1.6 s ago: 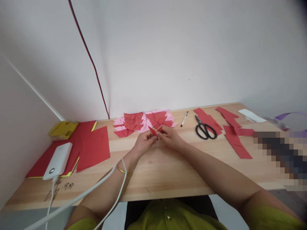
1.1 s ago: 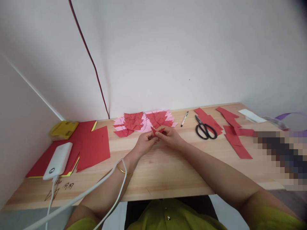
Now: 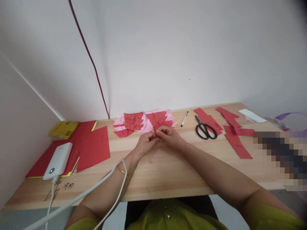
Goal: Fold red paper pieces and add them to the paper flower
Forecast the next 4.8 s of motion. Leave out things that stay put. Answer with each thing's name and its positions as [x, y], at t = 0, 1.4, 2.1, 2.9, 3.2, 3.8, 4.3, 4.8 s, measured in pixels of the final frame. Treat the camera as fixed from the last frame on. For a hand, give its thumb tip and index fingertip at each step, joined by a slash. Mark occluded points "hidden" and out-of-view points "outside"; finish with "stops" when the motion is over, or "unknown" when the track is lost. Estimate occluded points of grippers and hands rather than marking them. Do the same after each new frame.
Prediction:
left hand: [159, 139]/[158, 141] [159, 140]/[158, 141] [156, 136]/[154, 139] [156, 135]/[154, 139] [155, 134]/[152, 137] [156, 134]/[153, 137] [153, 132]/[152, 136] [151, 131]/[150, 135]
right hand: [156, 132]/[158, 136] [156, 135]/[156, 134] [163, 124]/[162, 122] [159, 128]/[159, 135] [158, 131]/[159, 134] [157, 133]/[156, 134] [155, 136]/[157, 138] [155, 138]/[160, 140]

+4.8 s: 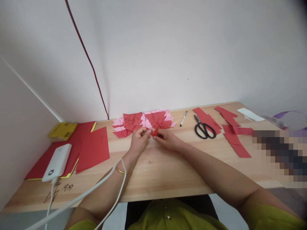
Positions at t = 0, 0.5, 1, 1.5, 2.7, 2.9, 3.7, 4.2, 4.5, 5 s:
small folded red paper piece: [154, 132] [155, 133] [153, 133] [154, 132] [154, 133] [153, 131] [154, 134] [151, 130] [153, 128] [150, 127]
left hand: [150, 131]/[149, 135] [151, 131]/[150, 136] [149, 130]/[149, 135] [153, 133]/[151, 138] [155, 135]/[155, 137] [154, 134]/[153, 136] [155, 134]/[151, 136] [154, 132]/[149, 135] [156, 129]/[151, 131] [155, 129]/[152, 131]
right hand: [154, 138]/[160, 140] [154, 138]/[159, 140] [154, 138]/[159, 141] [154, 137]/[158, 139] [156, 138]/[156, 140] [156, 138]/[157, 140] [155, 136]/[156, 138] [152, 133]/[155, 132] [153, 128]/[156, 129] [153, 127]/[156, 131]

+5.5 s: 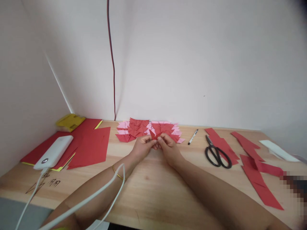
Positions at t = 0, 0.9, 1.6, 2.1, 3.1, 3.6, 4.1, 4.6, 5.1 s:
small folded red paper piece: [155, 137] [156, 138] [157, 139] [155, 140] stops
right hand: [159, 138]/[160, 144] [157, 139]/[160, 144] [158, 138]/[161, 144] [156, 141]/[160, 139] [156, 141]/[158, 139] [157, 143]/[156, 145] [157, 144]/[154, 147] [156, 141]/[157, 145] [158, 139]/[160, 143]

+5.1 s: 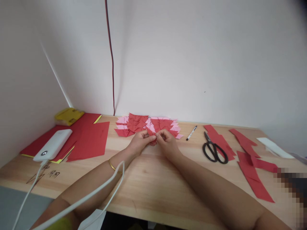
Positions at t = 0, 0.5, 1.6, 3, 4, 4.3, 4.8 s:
right hand: [157, 134]/[158, 138] [156, 135]/[157, 138] [156, 134]/[155, 140] [157, 140]/[155, 139] [156, 141]/[153, 134] [156, 140]/[154, 135] [154, 138]/[154, 137]

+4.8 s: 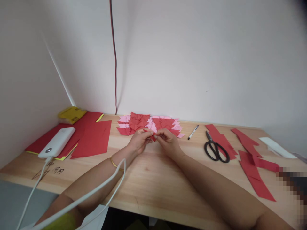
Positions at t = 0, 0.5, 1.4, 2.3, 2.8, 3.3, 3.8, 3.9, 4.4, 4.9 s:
left hand: [155, 133]/[153, 134] [154, 133]/[152, 134] [153, 136]/[153, 139] [152, 136]/[153, 139] [154, 135]/[154, 136] [155, 135]/[155, 137] [153, 130]/[153, 133] [151, 127]/[150, 124] [155, 134]/[154, 135] [155, 135]/[155, 136]

